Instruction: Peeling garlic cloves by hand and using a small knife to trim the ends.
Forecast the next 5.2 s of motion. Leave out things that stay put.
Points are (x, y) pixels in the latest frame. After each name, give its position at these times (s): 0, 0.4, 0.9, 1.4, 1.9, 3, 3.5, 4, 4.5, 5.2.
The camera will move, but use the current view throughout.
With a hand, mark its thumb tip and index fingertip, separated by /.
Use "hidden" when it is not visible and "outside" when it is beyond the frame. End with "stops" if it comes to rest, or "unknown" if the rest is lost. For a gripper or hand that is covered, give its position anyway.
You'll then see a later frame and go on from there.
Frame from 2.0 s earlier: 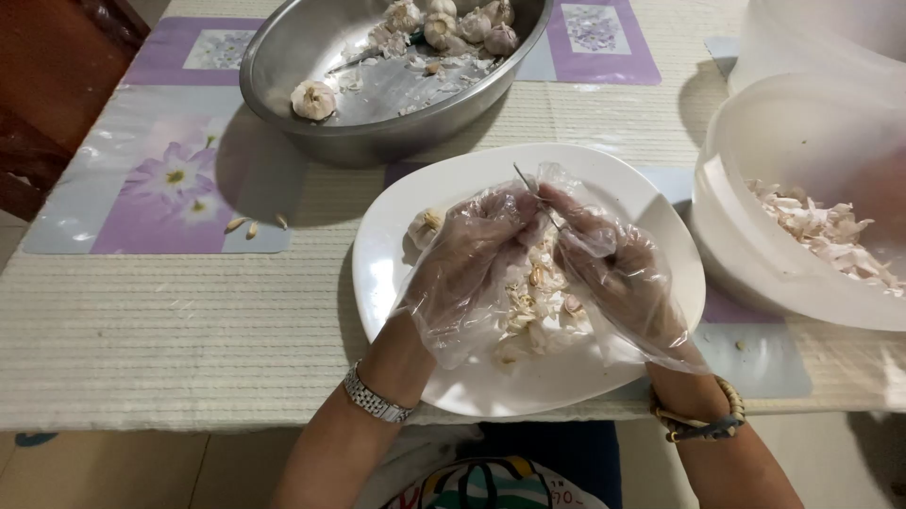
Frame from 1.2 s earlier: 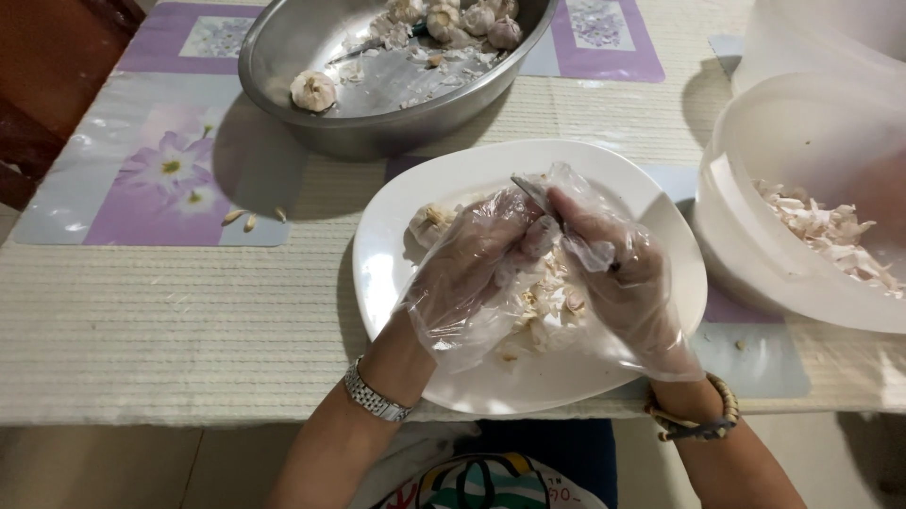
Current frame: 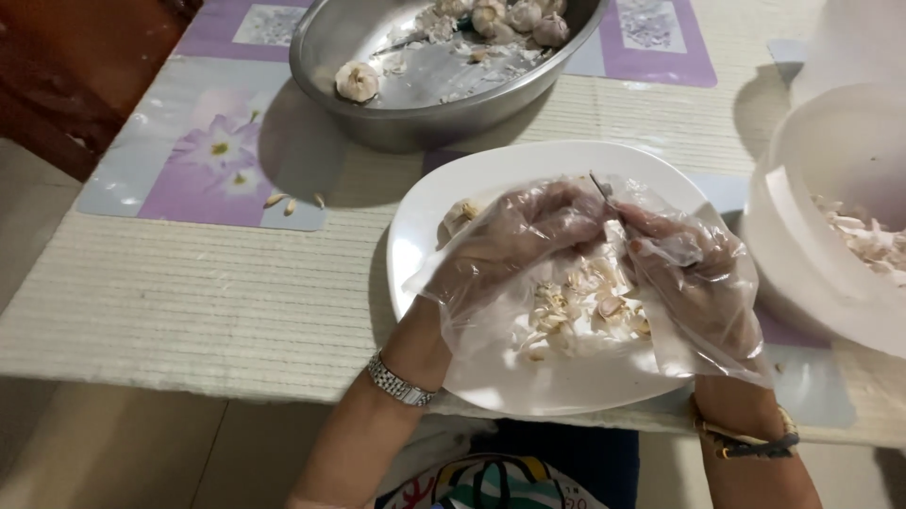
small knife with dark green handle: (612, 204) (617, 187) (615, 208) (614, 233) (612, 265) stops
garlic clove: (604, 211) (613, 209) (602, 224) (599, 204) (608, 177) (602, 199) (595, 216) (591, 230) (593, 215) (575, 222)
left hand: (597, 232)/(602, 220) (595, 239)/(606, 215) (585, 227)/(614, 212) (593, 204)/(605, 173) (607, 165)/(612, 144) (594, 224)/(599, 200) (580, 230)/(570, 198) (588, 243)/(608, 216) (592, 227)/(589, 198) (573, 226)/(554, 223)
right hand: (634, 250)/(629, 216) (647, 235)/(632, 210) (647, 218)/(636, 238) (597, 261)/(609, 250) (636, 196)/(636, 178) (602, 215)/(610, 201) (623, 203)/(610, 208) (648, 190)/(640, 191) (623, 222)/(608, 209) (592, 241)/(598, 237)

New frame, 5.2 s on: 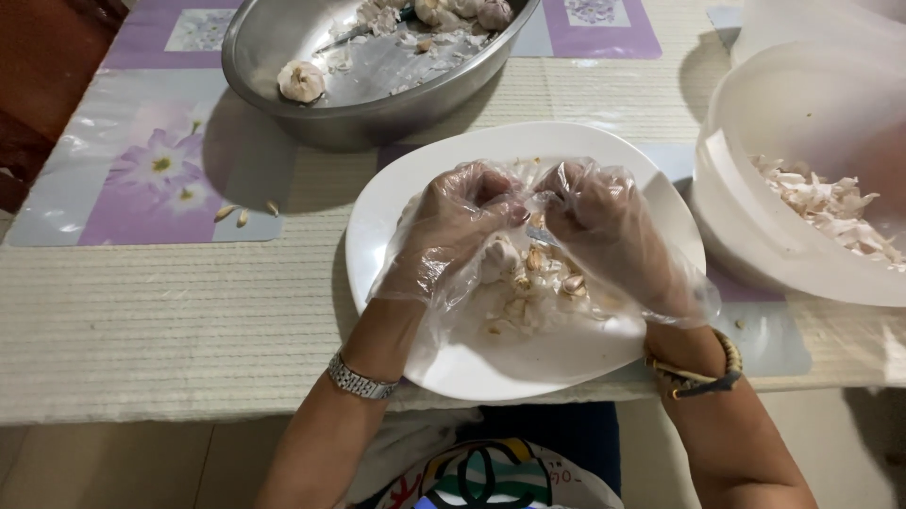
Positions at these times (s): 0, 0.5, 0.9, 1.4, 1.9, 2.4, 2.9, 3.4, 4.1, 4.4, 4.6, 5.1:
garlic clove: (529, 205) (538, 206) (539, 201) (524, 188) (520, 182) (524, 192) (528, 197) (531, 199) (543, 208) (545, 207) (544, 211) (532, 198)
left hand: (526, 208)/(509, 207) (524, 185)/(521, 200) (521, 202)/(530, 188) (506, 176)/(509, 162) (508, 177)/(526, 147) (519, 181)/(531, 155) (521, 187)/(518, 170) (525, 187)/(512, 175) (540, 204)/(541, 193) (543, 218)/(546, 195) (556, 224)/(565, 186) (538, 224)/(537, 156)
right hand: (549, 221)/(555, 217) (552, 209)/(553, 209) (557, 205)/(551, 207) (540, 188)/(533, 170) (561, 205)/(552, 183) (553, 201)/(545, 177) (555, 215)/(554, 180) (538, 209)/(555, 188) (553, 204)/(556, 200) (555, 192)/(560, 196) (570, 182)/(572, 183) (623, 197)/(613, 186)

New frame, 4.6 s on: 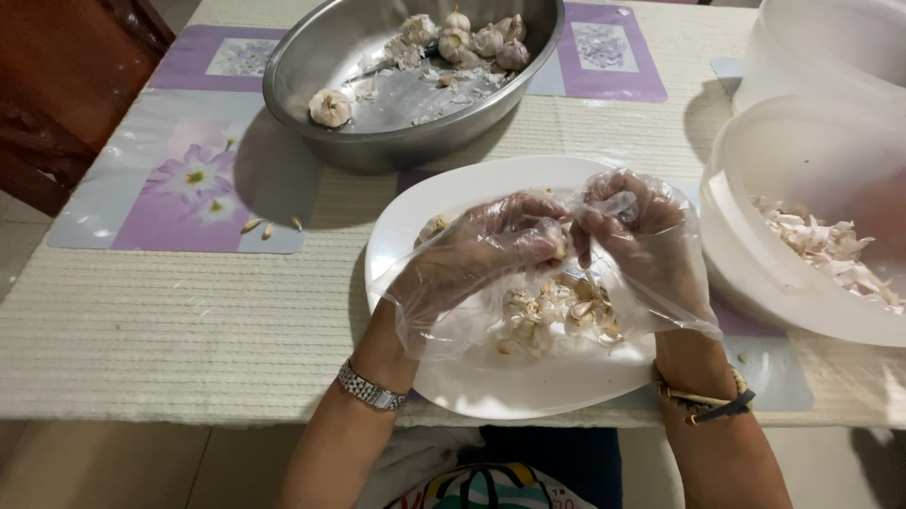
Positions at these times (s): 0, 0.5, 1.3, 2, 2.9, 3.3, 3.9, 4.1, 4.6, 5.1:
garlic clove: (558, 242) (547, 230) (552, 224) (560, 236) (550, 235) (548, 244) (556, 230) (562, 236) (559, 232) (552, 230)
left hand: (570, 254)/(577, 220) (551, 253)/(552, 191) (549, 224)/(552, 198) (541, 223)/(558, 202) (549, 238)/(556, 209) (517, 214)/(536, 215) (552, 229)/(554, 219) (550, 245)/(563, 214) (544, 253)/(523, 228) (547, 232)/(543, 233)
right hand: (581, 216)/(584, 217) (632, 232)/(623, 222) (548, 243)/(558, 229) (609, 210)/(613, 200) (572, 253)/(569, 233) (546, 270)/(556, 236) (569, 231)/(563, 223) (587, 217)/(582, 203) (564, 223)/(561, 214) (569, 217)/(564, 233)

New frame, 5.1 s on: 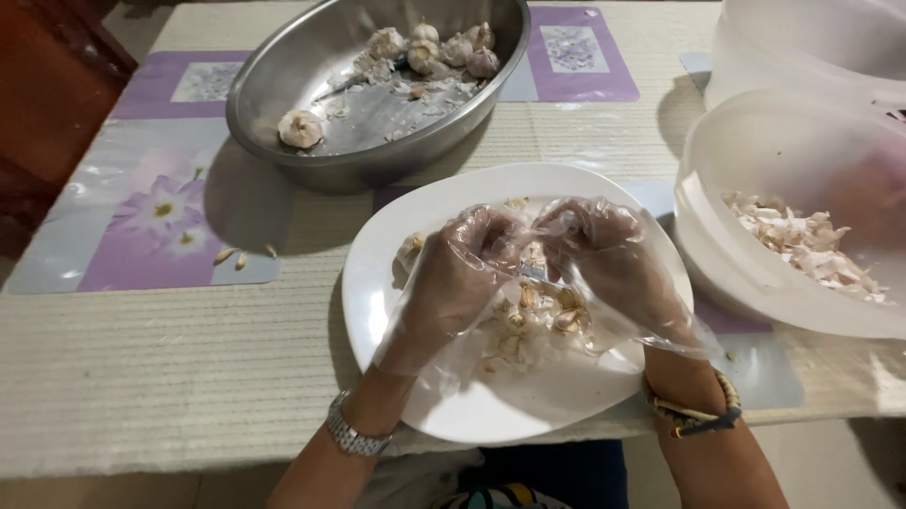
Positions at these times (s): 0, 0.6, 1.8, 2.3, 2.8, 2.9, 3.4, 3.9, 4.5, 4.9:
garlic clove: (528, 243) (522, 245) (513, 249) (512, 240) (504, 242) (505, 244) (510, 242) (516, 248) stops
left hand: (523, 245)/(519, 246) (517, 240)/(521, 232) (514, 264)/(527, 233) (511, 244)/(523, 223) (491, 241)/(501, 231) (492, 246)/(499, 240) (513, 231)/(511, 241) (511, 232)/(504, 239) (523, 243)/(517, 242) (512, 244)/(508, 233)
right hand: (544, 229)/(541, 245) (530, 247)/(528, 252) (559, 240)/(554, 245) (537, 226)/(535, 204) (530, 231)/(515, 222) (532, 240)/(512, 240) (533, 244)/(518, 237) (528, 252)/(531, 246) (527, 278)/(525, 247) (531, 259)/(527, 238)

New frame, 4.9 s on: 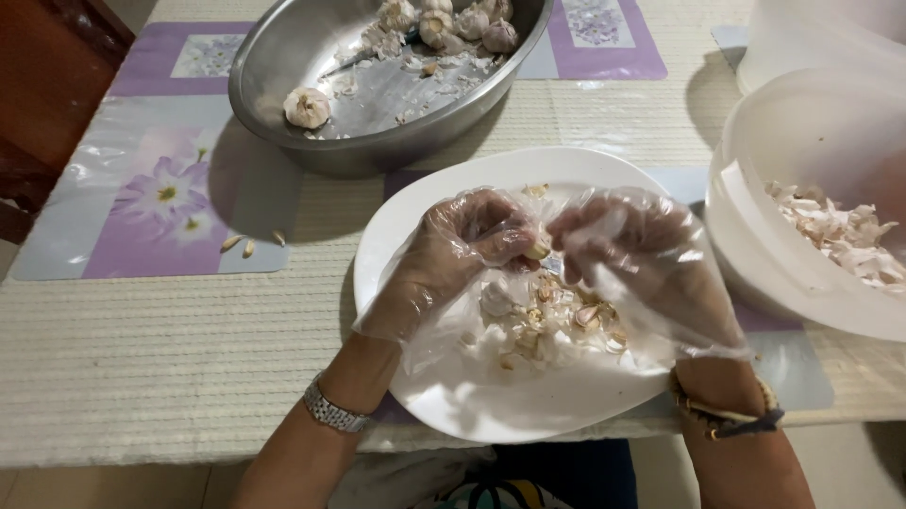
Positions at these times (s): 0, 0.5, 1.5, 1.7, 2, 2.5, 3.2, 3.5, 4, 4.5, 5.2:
left hand: (535, 240)/(530, 228) (533, 237)/(526, 224) (554, 274)/(539, 250) (552, 272)/(541, 244) (530, 260)/(541, 227) (538, 254)/(525, 231) (545, 262)/(536, 236) (540, 255)/(523, 226) (542, 258)/(524, 235) (552, 261)/(553, 233) (536, 244)/(546, 221)
right hand: (555, 257)/(552, 235) (550, 252)/(556, 257) (562, 235)/(569, 226) (587, 220)/(601, 215) (603, 234)/(589, 225) (562, 249)/(562, 225) (569, 252)/(558, 232) (580, 244)/(574, 221) (568, 248)/(559, 237) (556, 243)/(564, 243) (551, 250)/(558, 239)

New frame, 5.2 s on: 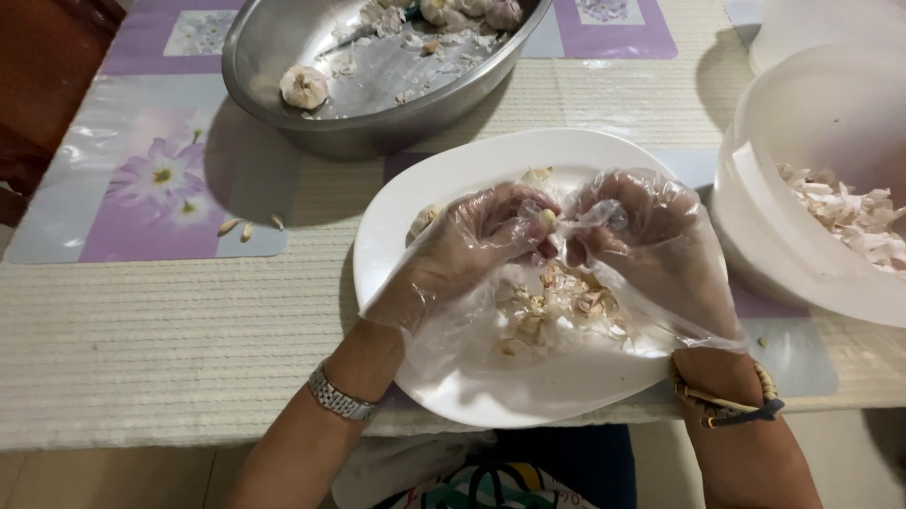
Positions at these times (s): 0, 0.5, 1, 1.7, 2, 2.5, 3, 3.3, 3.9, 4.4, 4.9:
garlic clove: (546, 222) (529, 207) (538, 210) (548, 222) (553, 228) (551, 246) (546, 232) (545, 228) (539, 227) (584, 209) (568, 217)
left hand: (542, 230)/(553, 206) (526, 215)/(543, 196) (504, 207)/(505, 188) (449, 210)/(505, 193) (548, 222)/(542, 191) (556, 254)/(555, 230) (545, 250)/(545, 211) (538, 244)/(540, 208) (541, 231)/(537, 221) (527, 187)/(515, 228) (561, 230)/(562, 177)
right hand: (558, 237)/(565, 225) (572, 229)/(577, 212) (559, 240)/(563, 209) (557, 236)/(565, 220) (580, 235)/(580, 216) (577, 232)/(590, 208) (608, 220)/(593, 212) (602, 232)/(600, 227) (561, 241)/(553, 223) (593, 213)/(583, 194) (606, 241)/(565, 209)

